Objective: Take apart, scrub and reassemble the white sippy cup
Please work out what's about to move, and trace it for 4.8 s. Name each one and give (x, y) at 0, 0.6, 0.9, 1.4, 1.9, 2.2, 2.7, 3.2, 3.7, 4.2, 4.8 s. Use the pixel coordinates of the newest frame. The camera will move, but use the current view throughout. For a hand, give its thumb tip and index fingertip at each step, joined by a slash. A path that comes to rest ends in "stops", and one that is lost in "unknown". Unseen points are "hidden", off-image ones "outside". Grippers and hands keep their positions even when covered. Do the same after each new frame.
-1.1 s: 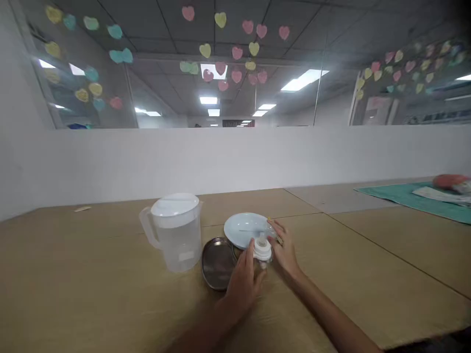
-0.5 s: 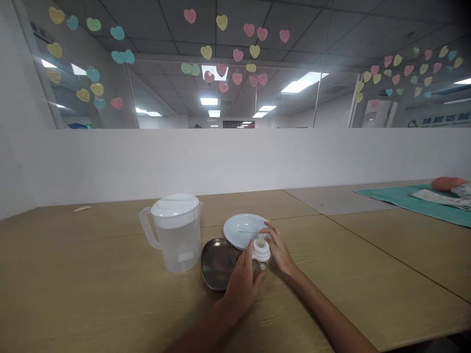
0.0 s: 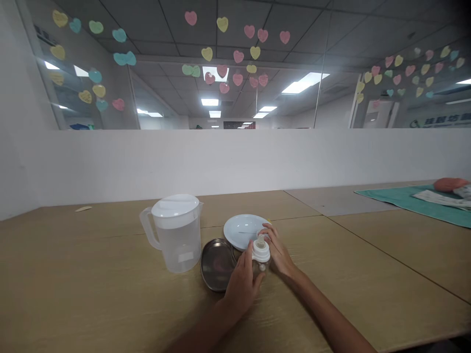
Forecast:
white screw collar: (261, 250) (260, 250) (258, 250) (260, 250) (258, 248) (257, 249) (257, 249) (258, 247) (288, 223) (277, 226) (269, 232)
clear dome cap: (258, 235) (258, 236) (257, 235) (238, 231) hidden hidden hidden hidden hidden hidden hidden
thin straw with white weight: hidden hidden hidden hidden hidden hidden hidden hidden (300, 221) (287, 223) hidden
clear silicone nipple: (261, 240) (259, 242) (259, 241) (259, 242) (258, 241) (258, 240) (259, 239) (258, 243) (280, 222) hidden hidden
left hand: (261, 275)/(254, 243) (259, 275)/(253, 244) (258, 274)/(253, 244) (258, 274)/(252, 244) (260, 272)/(245, 238) (261, 272)/(243, 236) (261, 272)/(244, 238) (259, 275)/(244, 239) (258, 276)/(245, 240) (258, 275)/(247, 241) (258, 275)/(249, 242)
right hand: (266, 237)/(259, 237) (265, 238)/(258, 232) (265, 238)/(257, 233) (265, 237)/(260, 241) (254, 251)/(257, 242) (262, 248)/(256, 233) (255, 255)/(255, 231) (255, 249)/(252, 243) (294, 222)/(284, 220) (278, 225)/(274, 225) (266, 233)/(265, 225)

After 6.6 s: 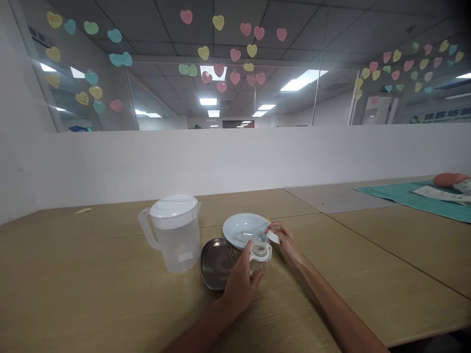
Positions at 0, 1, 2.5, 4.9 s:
white screw collar: (272, 235) (283, 241) (275, 238) hidden
right hand: (273, 229)/(271, 228) (281, 228)/(283, 230) (273, 229)/(274, 226) unknown

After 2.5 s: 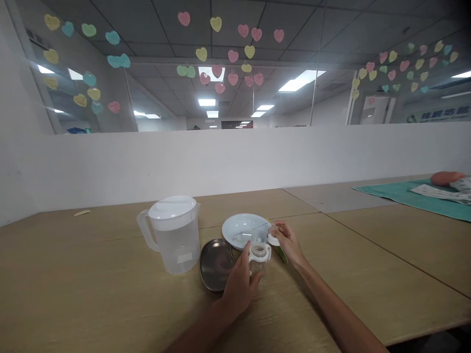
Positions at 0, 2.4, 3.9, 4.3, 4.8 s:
white screw collar: (274, 238) hidden (259, 239) stops
clear plastic pitcher with white lid: (174, 235) (174, 235) (202, 230) (197, 229) (214, 229)
left hand: (259, 274)/(250, 243) (262, 277)/(252, 242) (211, 247)/(202, 230) (210, 244)/(196, 227) (218, 251)/(200, 234)

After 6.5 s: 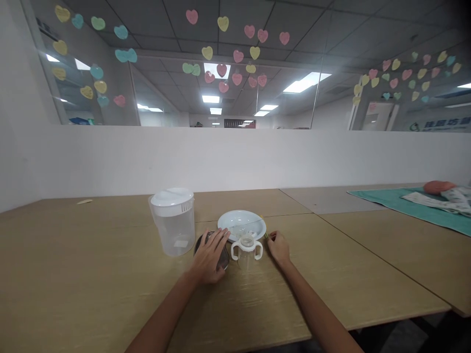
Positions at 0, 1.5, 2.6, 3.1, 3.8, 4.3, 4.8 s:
yellow sponge brush with green handle: hidden (269, 226) (249, 222) (258, 214) stops
clear dome cap: hidden hidden (236, 225) (236, 225) hidden hidden (235, 201)
thin straw with white weight: hidden (242, 212) (246, 204) (211, 245) (209, 239) stops
left hand: (221, 266)/(230, 234) (235, 217)/(235, 208) (234, 193)/(225, 184) (221, 219)/(217, 206) (240, 225)/(236, 218) (235, 221)/(235, 214) (242, 202)/(236, 189)
right hand: (271, 238)/(270, 237) (275, 235)/(273, 236) (267, 231)/(261, 228) (273, 228)/(268, 226) stops

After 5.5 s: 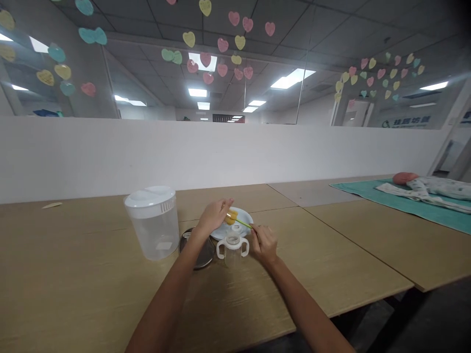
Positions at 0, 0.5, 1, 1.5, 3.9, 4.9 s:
yellow sponge brush with green handle: (239, 222) (243, 212) (243, 213) (244, 214) (246, 222) (249, 223)
clear dome cap: (225, 213) (195, 225) (196, 229) (198, 233) stops
left hand: (231, 201)/(230, 211) (198, 227)/(202, 212) (203, 224)/(206, 218) (226, 233)/(227, 232) (200, 244)/(202, 236) (234, 229)/(229, 234)
right hand: (254, 233)/(248, 226) (258, 228)/(253, 223) (258, 227)/(255, 223) (258, 227)/(255, 223) (265, 217)/(263, 219) (265, 217)/(262, 220)

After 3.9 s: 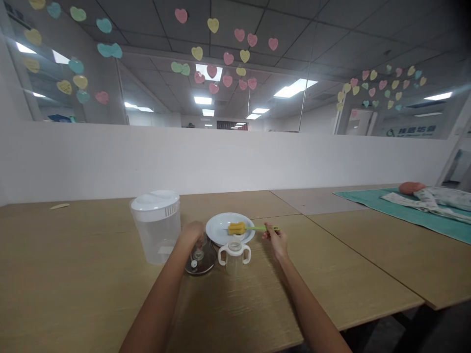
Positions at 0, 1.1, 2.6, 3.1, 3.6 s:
white screw collar: hidden (233, 233) hidden (200, 254) (205, 253)
yellow sponge brush with green handle: (248, 228) (251, 229) (261, 221) stops
left hand: (202, 249)/(205, 241) (237, 234)/(231, 239) unknown
right hand: (268, 224)/(265, 225) (267, 223)/(264, 227) (277, 226)/(278, 228) stops

